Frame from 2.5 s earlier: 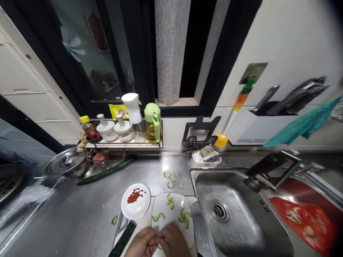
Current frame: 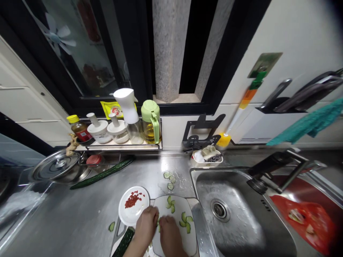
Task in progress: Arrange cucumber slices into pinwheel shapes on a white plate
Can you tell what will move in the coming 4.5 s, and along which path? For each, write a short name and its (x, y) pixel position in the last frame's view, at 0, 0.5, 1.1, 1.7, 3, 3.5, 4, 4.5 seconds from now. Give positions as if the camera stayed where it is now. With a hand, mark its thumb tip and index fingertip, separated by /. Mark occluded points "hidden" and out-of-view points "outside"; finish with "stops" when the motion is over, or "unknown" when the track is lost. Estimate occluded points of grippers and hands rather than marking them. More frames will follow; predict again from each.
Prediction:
left hand: (154, 214)/(158, 218) (137, 202)/(141, 198) (138, 204)/(140, 205) (154, 224)/(157, 225) (157, 224)/(159, 225) (153, 223)/(154, 224) (135, 201)/(138, 200) (137, 199)/(139, 201)
right hand: (166, 225)/(158, 223) (168, 236)/(162, 234) (168, 241)/(162, 240) (170, 232)/(165, 232) (166, 229)/(159, 225) (168, 229)/(161, 223) (170, 236)/(163, 229) (169, 236)/(162, 232)

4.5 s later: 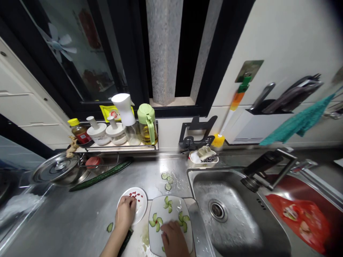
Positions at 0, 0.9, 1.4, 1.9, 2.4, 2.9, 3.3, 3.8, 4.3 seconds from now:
small red garnish piece: hidden (159, 223) (166, 210) (169, 204) stops
left hand: (135, 199)/(137, 202) (159, 222)/(160, 224) (166, 210)/(164, 215) (168, 201)/(168, 211) stops
right hand: (166, 235)/(159, 231) (162, 223)/(162, 228) (172, 215)/(172, 220) (174, 203)/(173, 207) stops

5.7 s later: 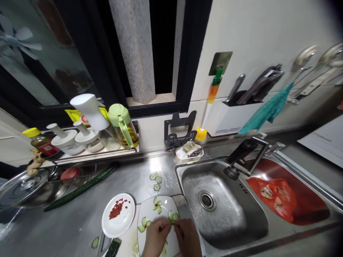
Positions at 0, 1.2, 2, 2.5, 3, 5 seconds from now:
left hand: (170, 222)/(171, 229) (167, 222)/(175, 222) (167, 222)/(175, 220) (150, 217)/(154, 216) (126, 207)/(127, 211) unknown
right hand: (176, 224)/(173, 226) (179, 222)/(176, 219) (176, 221)/(172, 219) (178, 222)/(175, 220) (170, 230)/(166, 230) (166, 245)/(163, 247)

